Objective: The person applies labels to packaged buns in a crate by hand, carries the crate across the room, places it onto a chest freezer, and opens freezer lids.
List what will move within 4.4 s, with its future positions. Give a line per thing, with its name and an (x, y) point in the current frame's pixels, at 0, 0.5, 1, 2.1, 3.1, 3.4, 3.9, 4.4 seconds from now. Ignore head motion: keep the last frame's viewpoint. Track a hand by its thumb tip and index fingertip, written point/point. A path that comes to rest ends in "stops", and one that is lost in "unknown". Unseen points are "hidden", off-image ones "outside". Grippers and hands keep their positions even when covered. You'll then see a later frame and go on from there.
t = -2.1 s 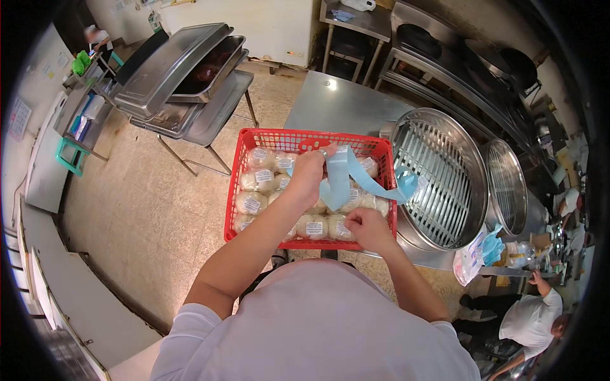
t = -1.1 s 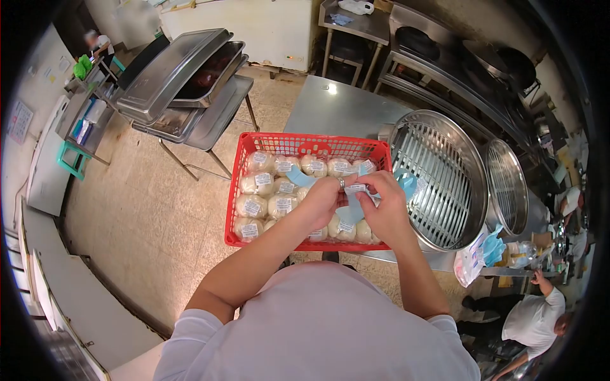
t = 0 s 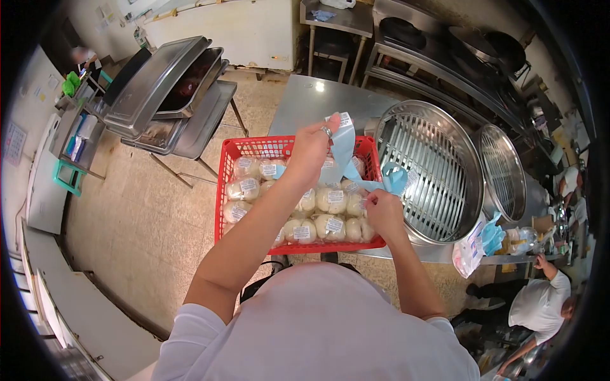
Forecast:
light blue label backing strip: (345, 155) (342, 156) (332, 160) (342, 181) (358, 183) (377, 181) (468, 155) (419, 196)
small white printed label: (345, 119) (339, 114) (323, 120) (345, 169) (367, 228) stops
small white printed label: hidden hidden hidden hidden (351, 152) (365, 179) (287, 178) hidden
left hand: (335, 117)/(345, 127) (329, 109)/(341, 124) (314, 117)/(324, 130) (343, 160)/(349, 160) (349, 155)/(352, 159) (357, 184)/(357, 175) (299, 169)/(300, 164) (243, 188)/(238, 184)
right hand: (368, 202)/(370, 201) (336, 201)/(339, 198) (305, 213)/(299, 199) (353, 177)/(355, 173) (378, 203)/(383, 186) (343, 191)/(346, 173) (540, 166)/(538, 170) (437, 179)/(441, 175)

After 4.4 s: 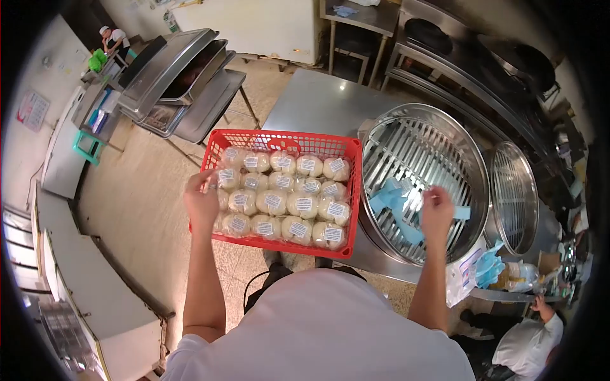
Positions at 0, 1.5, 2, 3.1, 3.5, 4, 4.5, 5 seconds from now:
red plastic crate of buns: (278, 193) (128, 241) (85, 251) (65, 203) (60, 192) (61, 173) (55, 164) (55, 153)
left hand: (213, 176)/(211, 172) (109, 279)/(114, 286) (82, 288)/(86, 293) (61, 228)/(62, 231) (56, 214)/(57, 217) (56, 190)/(57, 193) (51, 181)/(51, 183) (51, 167)/(51, 169)
right hand: (425, 194)/(432, 190) (144, 210)/(145, 209) (84, 216)/(84, 214) (68, 179)/(68, 178) (64, 173)/(64, 172) (65, 158)/(65, 157) (60, 149)/(60, 148) (60, 140)/(59, 139)

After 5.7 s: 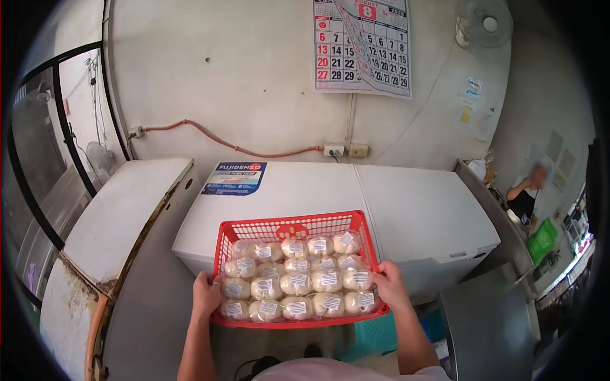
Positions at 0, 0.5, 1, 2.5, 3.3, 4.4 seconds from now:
red plastic crate of buns: (296, 271) (294, 228) (323, 207) (412, 195) (409, 198) (415, 196)
white freezer lid with blue Fujidenzo sticker: (276, 205) (276, 205) (276, 205) (276, 205) (276, 205) (292, 211)
left hand: (219, 276)/(214, 282) (228, 227)/(224, 232) (278, 239)/(273, 241) (365, 225)/(360, 223) (293, 267)/(290, 261) (295, 268)/(284, 268)
right hand: (371, 277)/(374, 276) (358, 238)/(360, 239) (378, 229)/(380, 231) (423, 241)/(428, 241) (385, 211)/(391, 197) (406, 222)/(412, 213)

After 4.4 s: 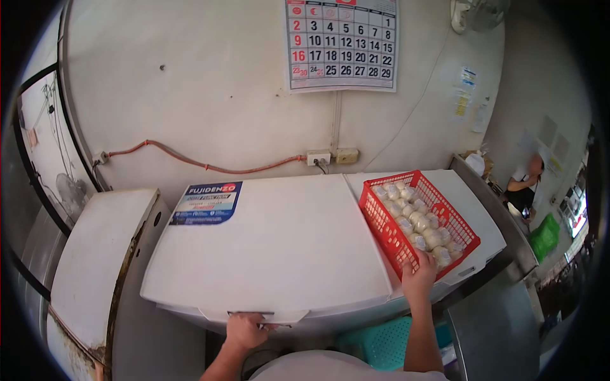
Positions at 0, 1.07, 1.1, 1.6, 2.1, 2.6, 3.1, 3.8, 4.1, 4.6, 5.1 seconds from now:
red plastic crate of buns: (417, 225) (405, 232) stops
white freezer lid with blue Fujidenzo sticker: (272, 243) (258, 185) (260, 189) (264, 245) stops
left hand: (274, 325)/(262, 326) (248, 190)/(224, 184) (250, 197)/(225, 191) (269, 320)/(257, 317) (265, 330)/(260, 325) (270, 356)/(261, 336) outside/(204, 371) unknown
right hand: (407, 262)/(415, 250) (327, 229)/(337, 198) (330, 234)/(340, 205) (325, 292)/(329, 278) (274, 331)/(276, 317) (279, 339)/(277, 325) (247, 367)/(240, 354) outside outside outside outside

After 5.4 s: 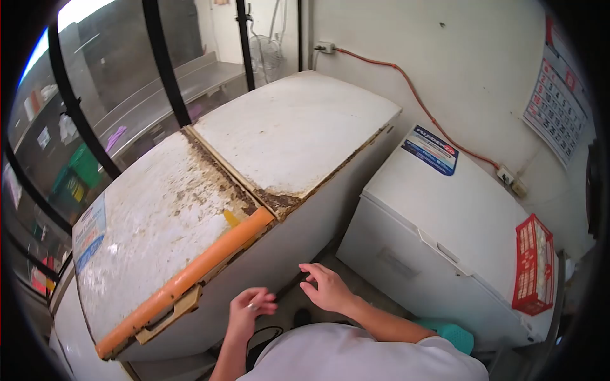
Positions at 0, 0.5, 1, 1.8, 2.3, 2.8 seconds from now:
left hand: (259, 292)/(265, 291) (283, 224)/(289, 218) (267, 187)/(268, 180) (259, 182)/(269, 175) (296, 223)/(310, 216) (411, 266)/(413, 260)
right hand: (303, 284)/(301, 267) (348, 205)/(354, 188) (319, 146)/(326, 114) (318, 142)/(328, 106) (335, 218)/(353, 182) (449, 271)/(467, 256)

